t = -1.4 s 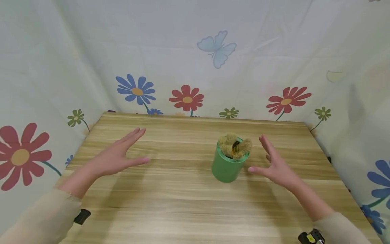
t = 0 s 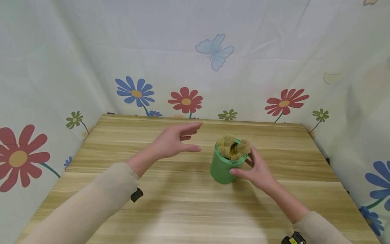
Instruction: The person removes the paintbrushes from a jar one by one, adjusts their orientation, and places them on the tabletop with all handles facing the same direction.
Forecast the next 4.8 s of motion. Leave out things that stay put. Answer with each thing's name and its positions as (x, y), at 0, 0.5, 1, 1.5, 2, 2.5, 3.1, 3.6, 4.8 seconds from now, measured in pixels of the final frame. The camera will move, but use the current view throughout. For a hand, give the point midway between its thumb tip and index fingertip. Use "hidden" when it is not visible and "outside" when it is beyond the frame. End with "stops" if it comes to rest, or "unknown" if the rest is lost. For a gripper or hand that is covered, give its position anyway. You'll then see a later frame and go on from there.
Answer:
paintbrush with orange handle: hidden hidden hidden (224, 142) (225, 143) (226, 143) (227, 143) (226, 139) (213, 117)
left hand: (198, 136) (208, 136) (214, 137) (217, 138) (219, 139) (221, 140) (222, 136) (222, 127) (206, 97)

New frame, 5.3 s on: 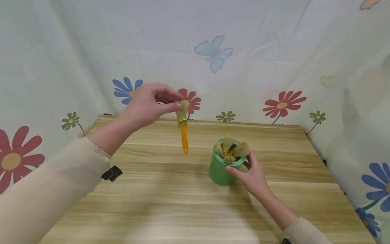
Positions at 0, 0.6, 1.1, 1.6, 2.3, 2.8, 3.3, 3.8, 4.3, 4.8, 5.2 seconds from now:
paintbrush with orange handle: (183, 127) (150, 150) (139, 164) (133, 171) (132, 169) (130, 167) (128, 167) (128, 167) (128, 167) (128, 156) (128, 156)
left hand: (179, 105) (149, 128) (142, 141) (137, 145) (134, 146) (133, 146) (130, 146) (132, 144) (132, 144) (142, 135) (162, 133)

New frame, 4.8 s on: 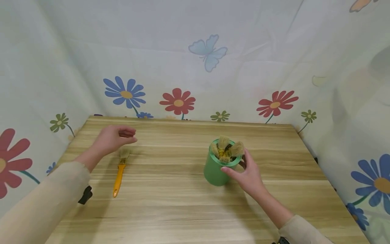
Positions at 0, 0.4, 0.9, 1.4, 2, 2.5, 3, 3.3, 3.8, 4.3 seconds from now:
left hand: (135, 136) (156, 134) (183, 136) (202, 141) (210, 145) (211, 147) (213, 147) (214, 146) (214, 145) (215, 142)

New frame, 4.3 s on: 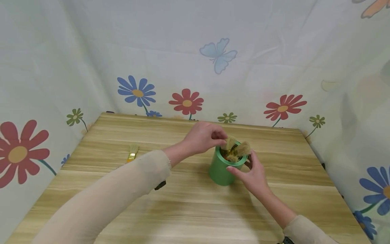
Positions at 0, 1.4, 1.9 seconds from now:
paintbrush with orange handle: (227, 146) (223, 131) (202, 122)
left hand: (222, 141) (214, 111) (191, 103)

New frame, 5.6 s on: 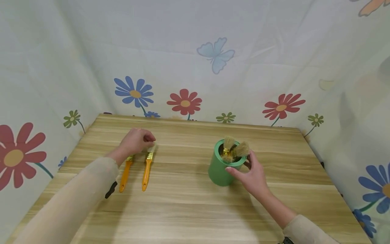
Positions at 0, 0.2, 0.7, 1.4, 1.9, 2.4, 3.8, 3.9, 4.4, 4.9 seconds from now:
left hand: (151, 142) (152, 143) (151, 143) (150, 141) (150, 141) (148, 141) (150, 140) (152, 139) (174, 135) (196, 138)

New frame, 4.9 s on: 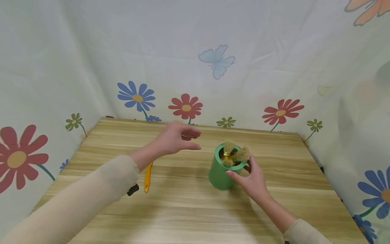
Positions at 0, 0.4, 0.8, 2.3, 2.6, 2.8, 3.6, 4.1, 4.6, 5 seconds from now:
paintbrush with orange handle: (228, 150) (228, 150) (228, 150) (229, 150) (231, 150) (230, 148) (221, 130) (200, 124) (180, 139) (170, 153)
left hand: (197, 141) (212, 145) (217, 145) (227, 144) (229, 144) (228, 140) (215, 111) (196, 103) (177, 117) (169, 130)

